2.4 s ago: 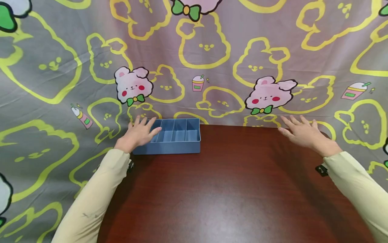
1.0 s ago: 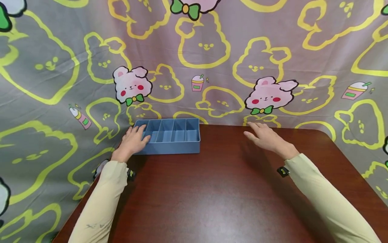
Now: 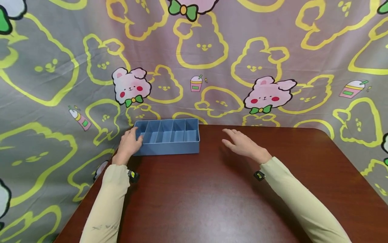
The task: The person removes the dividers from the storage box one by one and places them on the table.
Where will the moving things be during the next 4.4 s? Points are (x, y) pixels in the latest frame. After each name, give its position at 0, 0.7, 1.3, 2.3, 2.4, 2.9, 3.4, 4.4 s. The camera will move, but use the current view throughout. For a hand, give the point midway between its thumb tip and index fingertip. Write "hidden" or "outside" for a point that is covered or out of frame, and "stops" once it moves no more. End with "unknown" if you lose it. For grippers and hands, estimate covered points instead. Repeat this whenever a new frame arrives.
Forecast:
blue storage box: (166, 137) (166, 137) (167, 138) (168, 139) (169, 139) (174, 142) (178, 142) (184, 143)
left hand: (138, 131) (133, 134) (133, 137) (132, 137) (132, 137) (137, 138) (142, 138) (148, 138)
right hand: (222, 137) (211, 141) (206, 140) (198, 144) (198, 145) (207, 150) (212, 152) (218, 153)

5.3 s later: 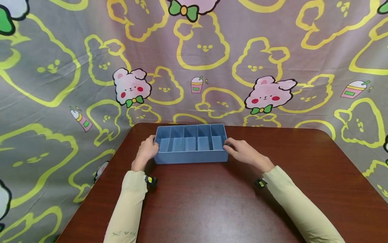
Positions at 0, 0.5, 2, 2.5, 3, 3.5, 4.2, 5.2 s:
blue storage box: (191, 144) (194, 144) (201, 145) (201, 145) (204, 145) (206, 146) (210, 146) (213, 145)
left hand: (155, 139) (158, 139) (164, 140) (165, 140) (167, 140) (170, 140) (173, 139) (178, 138)
right hand: (224, 147) (227, 144) (234, 141) (235, 141) (238, 141) (240, 140) (245, 140) (249, 140)

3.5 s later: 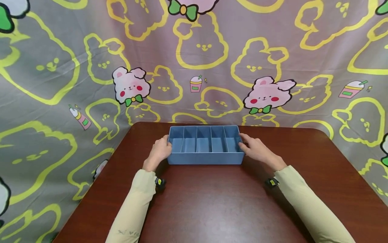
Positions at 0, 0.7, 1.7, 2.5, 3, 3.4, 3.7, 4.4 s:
blue storage box: (205, 145) (209, 145) (212, 145) (217, 144) (219, 145) (221, 144) (223, 144) (228, 144)
left hand: (169, 139) (172, 138) (176, 137) (180, 136) (182, 136) (184, 136) (186, 136) (191, 135)
right hand: (239, 139) (243, 140) (247, 140) (251, 140) (253, 140) (256, 140) (258, 139) (262, 137)

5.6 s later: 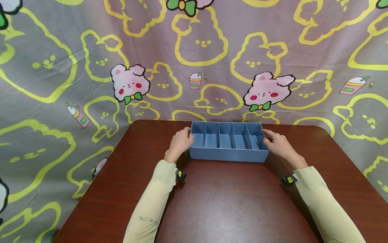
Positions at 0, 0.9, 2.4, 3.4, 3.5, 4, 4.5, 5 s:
left hand: (191, 131) (198, 123) (208, 128) (208, 132) stops

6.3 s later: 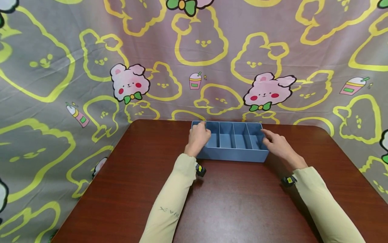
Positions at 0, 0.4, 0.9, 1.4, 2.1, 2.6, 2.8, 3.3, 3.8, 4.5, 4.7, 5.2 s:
blue plastic divider: (206, 129) (206, 127) (206, 125) (207, 121) (210, 118) (213, 124) (216, 129) (222, 138) (229, 145) (236, 157) (238, 159) (243, 167)
left hand: (206, 126) (205, 128) (206, 127) (206, 122) (207, 111) (210, 115) (213, 120) (219, 127) (229, 134) (238, 146) (240, 149) (247, 156)

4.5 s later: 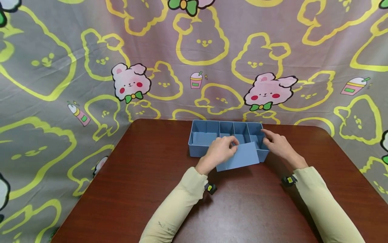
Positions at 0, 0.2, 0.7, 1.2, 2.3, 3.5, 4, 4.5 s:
blue plastic divider: (237, 157) (239, 159) (244, 167) (246, 171) (248, 175) stops
left hand: (239, 146) (241, 149) (247, 156) (251, 161) (250, 169) (250, 167) (253, 163) (254, 155)

